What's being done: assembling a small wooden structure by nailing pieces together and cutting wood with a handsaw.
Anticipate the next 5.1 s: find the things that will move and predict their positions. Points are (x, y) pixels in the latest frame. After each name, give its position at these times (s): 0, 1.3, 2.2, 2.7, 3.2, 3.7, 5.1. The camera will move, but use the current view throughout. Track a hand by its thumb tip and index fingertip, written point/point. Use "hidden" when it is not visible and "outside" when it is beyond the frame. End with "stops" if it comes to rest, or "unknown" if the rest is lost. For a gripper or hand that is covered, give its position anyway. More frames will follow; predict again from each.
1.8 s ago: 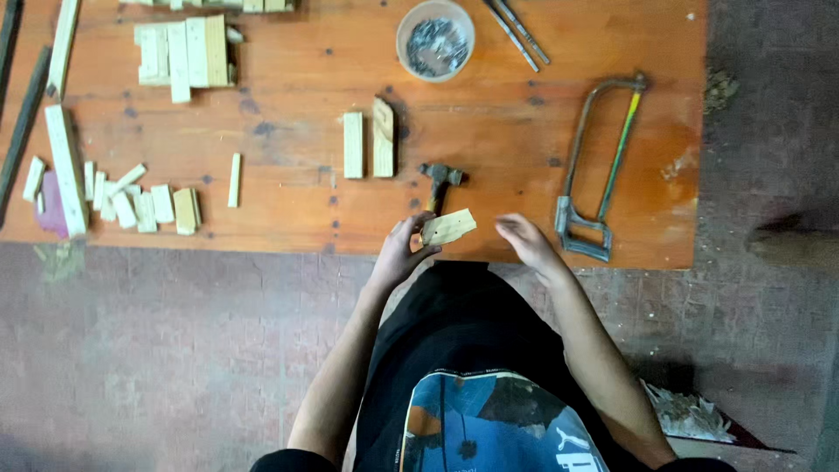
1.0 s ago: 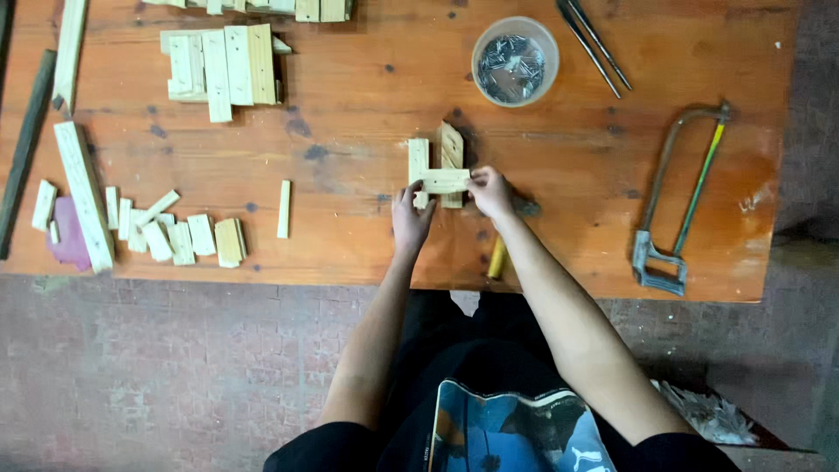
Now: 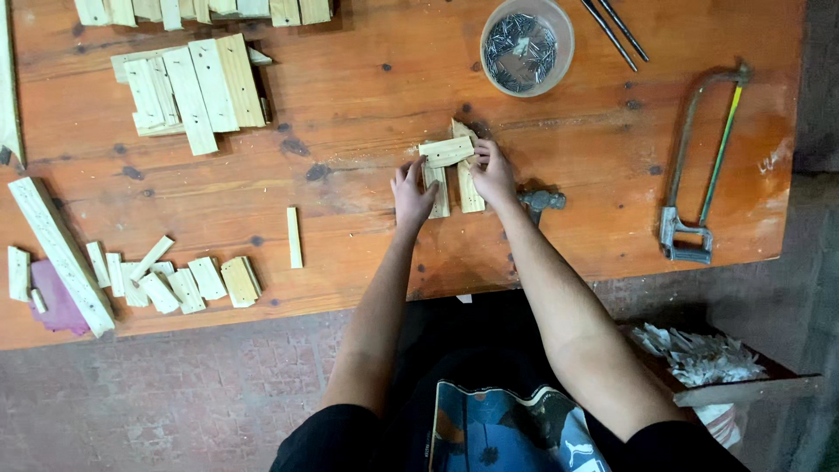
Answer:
rectangular wooden block: (435, 184) (428, 185) (429, 183) (431, 180) (431, 180) (431, 180) (430, 167)
left hand: (437, 183)/(425, 154) (432, 191)/(410, 155) (431, 191)/(410, 166) (415, 227)/(408, 211) (417, 256)/(410, 238) (416, 263)/(407, 247) (450, 180)/(454, 157)
right hand: (474, 163)/(476, 141) (465, 167)/(467, 147) (477, 146)/(484, 143) (521, 53)/(510, 47) (506, 55)/(501, 59) (521, 55)/(511, 61) (472, 144)/(471, 139)

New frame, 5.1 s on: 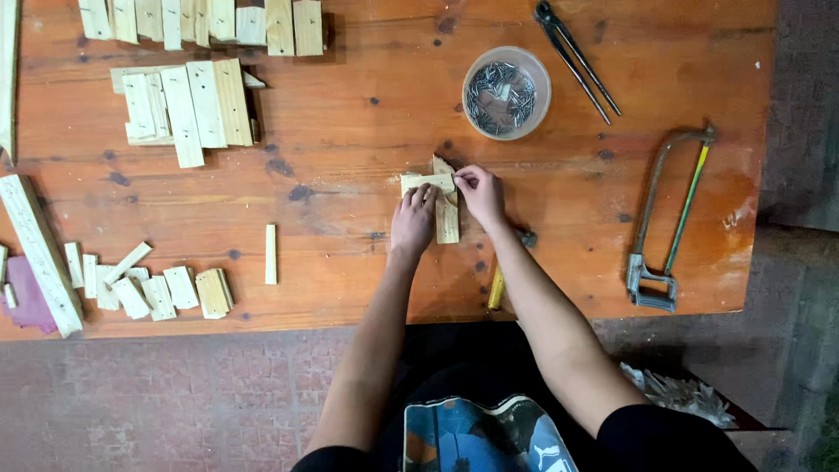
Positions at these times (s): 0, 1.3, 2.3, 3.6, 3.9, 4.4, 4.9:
rectangular wooden block: (412, 198) (411, 202) (417, 215) stops
yellow-handled hammer: (509, 261) (509, 261) (506, 257) (459, 205) (474, 204) stops
left hand: (431, 211)/(436, 190) (430, 212)/(439, 193) (421, 205)/(418, 182) (427, 179)/(427, 154) stops
right hand: (454, 179)/(453, 174) (444, 180)/(445, 178) (483, 241)/(518, 241) (455, 219)/(464, 217) (462, 210)/(467, 226) (466, 212)/(478, 217) (462, 215)/(475, 220)

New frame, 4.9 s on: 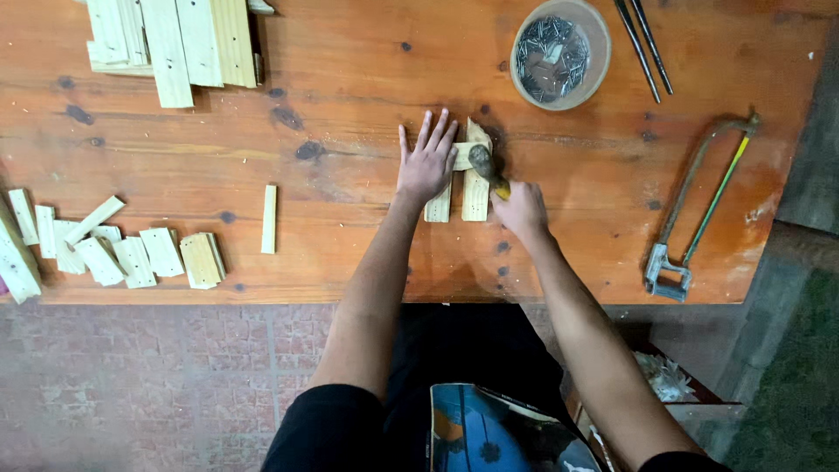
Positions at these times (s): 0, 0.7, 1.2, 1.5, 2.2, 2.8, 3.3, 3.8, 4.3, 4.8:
rectangular wooden block: (438, 193) (440, 192) (440, 182) (441, 182) (441, 182) (441, 182) (447, 186) (449, 177) (445, 176) (440, 174)
yellow-handled hammer: (494, 177) (539, 194) (540, 203) stops
left hand: (455, 151)/(457, 124) (451, 163)/(431, 130) (449, 205)/(427, 173) (447, 206)/(426, 172) (449, 202)/(426, 170) (449, 205)/(428, 170) (447, 204)/(429, 172) (436, 231)/(422, 206) (457, 215)/(449, 187) (473, 207)/(463, 168)
right hand: (488, 192)/(500, 199) (522, 202)/(533, 219) (505, 206)/(534, 201) (460, 208)/(492, 180) (463, 198)/(486, 139) (468, 176)/(483, 142) (551, 115)/(561, 104) (556, 39)/(548, 42) (557, 47)/(556, 46) (457, 157)/(451, 149)

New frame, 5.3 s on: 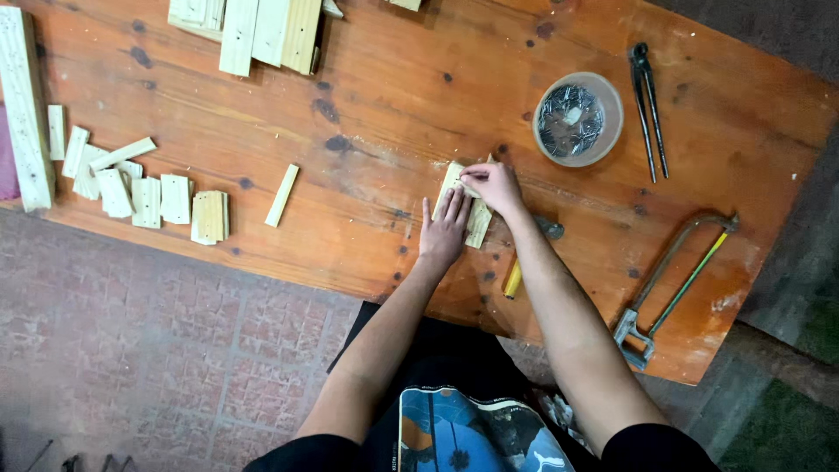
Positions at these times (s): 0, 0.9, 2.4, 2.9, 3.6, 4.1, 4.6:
yellow-handled hammer: (528, 249) (528, 249) (528, 249) (536, 246) (499, 223) (478, 203) (482, 199)
left hand: (464, 233)/(469, 196) (462, 232)/(470, 197) (464, 227)/(473, 195) (457, 233)/(456, 201) (446, 233)/(438, 206) stops
right hand: (463, 178)/(459, 170) (465, 176)/(461, 169) (463, 175)/(462, 173) (506, 226)/(529, 226) (483, 236)/(493, 253) (463, 215)/(481, 230) (471, 214)/(481, 226)

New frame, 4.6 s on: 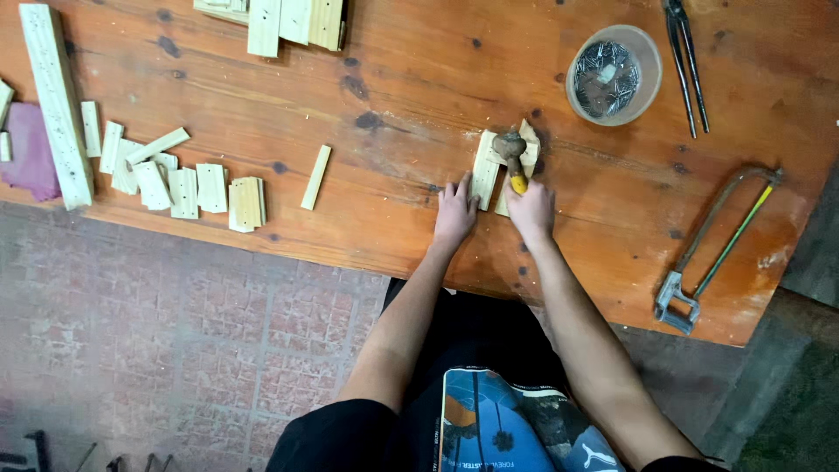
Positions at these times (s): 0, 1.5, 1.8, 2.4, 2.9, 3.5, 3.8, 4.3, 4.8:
yellow-handled hammer: (515, 165) (520, 160) (515, 164) (539, 164) (515, 167) (583, 206) (570, 214) (580, 216) (580, 216)
left hand: (479, 197)/(469, 171) (482, 200)/(474, 176) (482, 200)/(475, 175) (483, 198)/(476, 174) (481, 198)/(474, 176) (493, 180)/(486, 144) (487, 172)/(492, 149) (500, 195)/(479, 158) (492, 196)/(474, 171)
right hand: (507, 179)/(518, 192) (517, 177)/(524, 184) (517, 183)/(525, 190) (533, 183)/(541, 189) (520, 181)/(525, 179) (566, 217)/(575, 231) (552, 229)/(569, 236) (527, 202)/(556, 192) (501, 199)/(532, 182)

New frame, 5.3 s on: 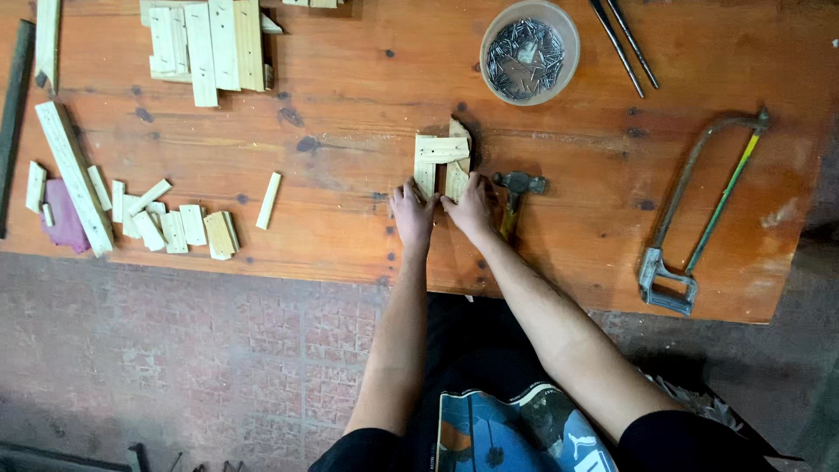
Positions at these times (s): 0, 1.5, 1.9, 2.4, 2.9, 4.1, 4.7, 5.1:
rectangular wooden block: (425, 173) (426, 172) (430, 173) (439, 185) (437, 185) (422, 179) stops
yellow-handled hammer: (514, 202) (515, 201) (527, 183) (489, 168) (491, 179) (533, 198) stops
left hand: (439, 197)/(412, 178) (454, 181)/(449, 152) (445, 170)/(453, 148) (452, 158)/(458, 150) (447, 158)/(453, 158) (410, 258)/(416, 229) (279, 254)/(281, 250) (192, 245)/(170, 234)
right hand: (441, 198)/(470, 173) (488, 216)/(529, 211) (507, 205)/(517, 219) (487, 187)/(500, 195) (488, 195)/(499, 202) (518, 235)/(547, 221) (531, 288)/(553, 277) (467, 316)/(492, 310)

